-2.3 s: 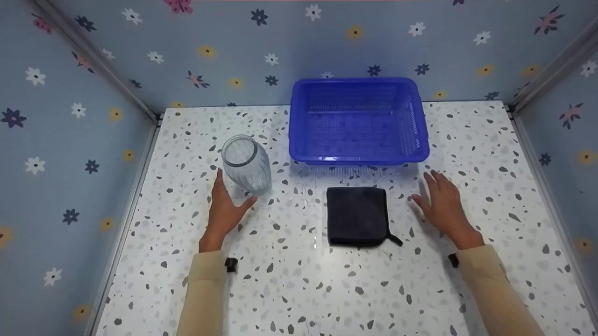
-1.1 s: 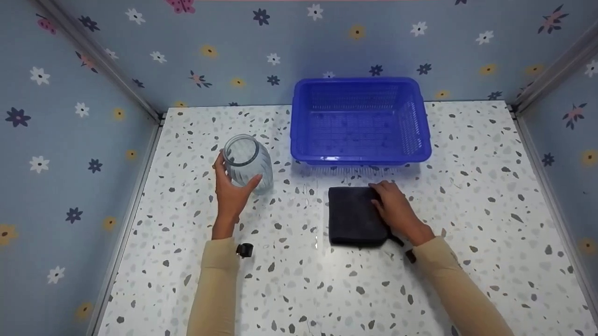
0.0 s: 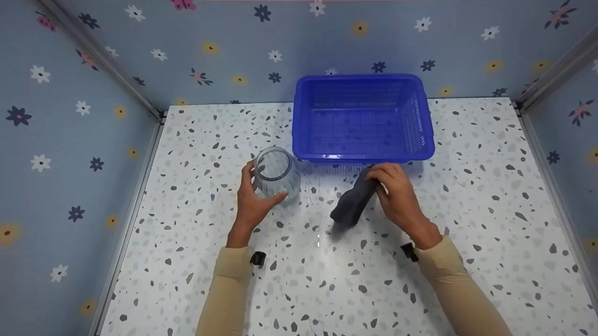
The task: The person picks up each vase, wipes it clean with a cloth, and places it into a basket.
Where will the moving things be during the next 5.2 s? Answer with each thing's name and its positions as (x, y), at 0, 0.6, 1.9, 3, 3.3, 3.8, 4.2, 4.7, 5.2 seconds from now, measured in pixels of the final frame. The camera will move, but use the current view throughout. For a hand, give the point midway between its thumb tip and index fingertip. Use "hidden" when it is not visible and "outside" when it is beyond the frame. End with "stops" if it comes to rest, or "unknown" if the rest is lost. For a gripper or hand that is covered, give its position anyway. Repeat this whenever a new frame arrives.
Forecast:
clear ribbed glass vase: (278, 175) (292, 181) (307, 188) (308, 189) (309, 188) (310, 189) (310, 189) (312, 189) (320, 188)
dark grey cloth: (353, 200) (334, 196) (334, 189) (338, 191) (340, 194) (338, 201) (339, 202) (340, 202) (349, 195)
left hand: (266, 171) (281, 179) (299, 187) (300, 188) (301, 188) (301, 188) (302, 188) (303, 189) (311, 187)
right hand: (363, 175) (345, 168) (327, 178) (329, 179) (331, 181) (332, 186) (330, 191) (331, 192) (343, 183)

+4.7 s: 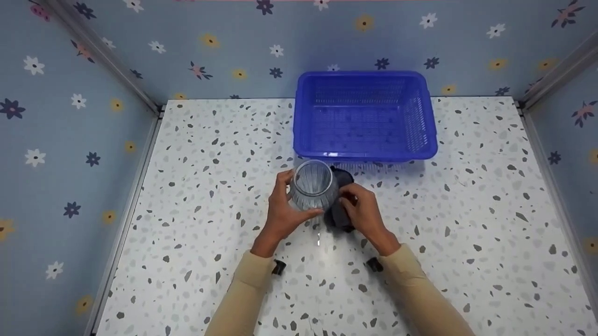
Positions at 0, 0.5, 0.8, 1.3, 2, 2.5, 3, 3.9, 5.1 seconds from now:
clear ribbed glass vase: (313, 187) (321, 186) stops
dark grey cloth: (341, 201) (351, 194) (356, 190) (355, 190) (353, 197) (353, 202) (352, 202) (353, 190) (352, 200)
right hand: (332, 191) (344, 182) (345, 176) (345, 177) (348, 182) (344, 188) (342, 190) (344, 176) (347, 184)

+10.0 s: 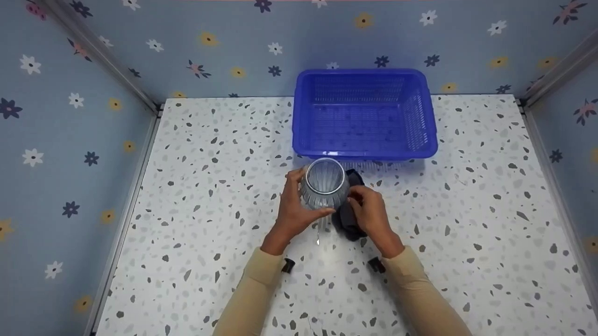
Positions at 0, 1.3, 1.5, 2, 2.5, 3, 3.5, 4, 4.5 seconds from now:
dark grey cloth: (351, 205) (353, 194) (352, 200) (351, 206) (353, 200) (354, 190) stops
right hand: (342, 190) (347, 178) (347, 182) (341, 190) (347, 182) (348, 174) stops

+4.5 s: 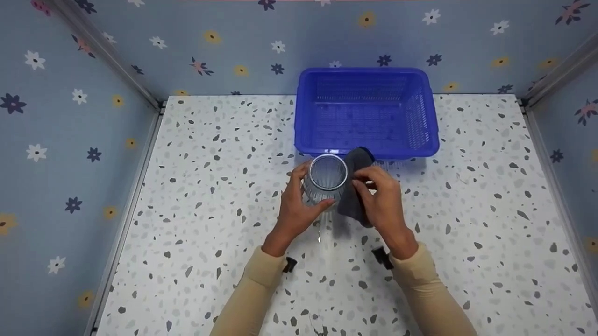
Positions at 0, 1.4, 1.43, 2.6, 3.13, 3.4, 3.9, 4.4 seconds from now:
dark grey cloth: (354, 188) (353, 203) (353, 203) (355, 193) (354, 202) (354, 203) (356, 192) (355, 189)
right hand: (346, 174) (345, 188) (345, 187) (350, 177) (345, 187) (344, 189) (349, 176) (347, 172)

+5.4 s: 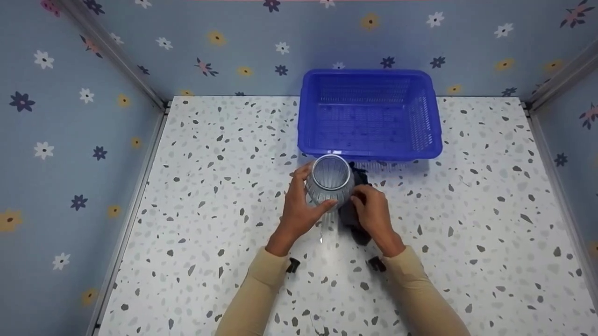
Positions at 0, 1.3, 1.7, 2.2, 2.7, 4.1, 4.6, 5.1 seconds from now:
dark grey cloth: (356, 205) (358, 195) (357, 205) (358, 202) (357, 187) (357, 204) (356, 184) (357, 186)
right hand: (346, 190) (352, 177) (346, 188) (350, 182) (349, 172) (347, 187) (350, 172) (348, 173)

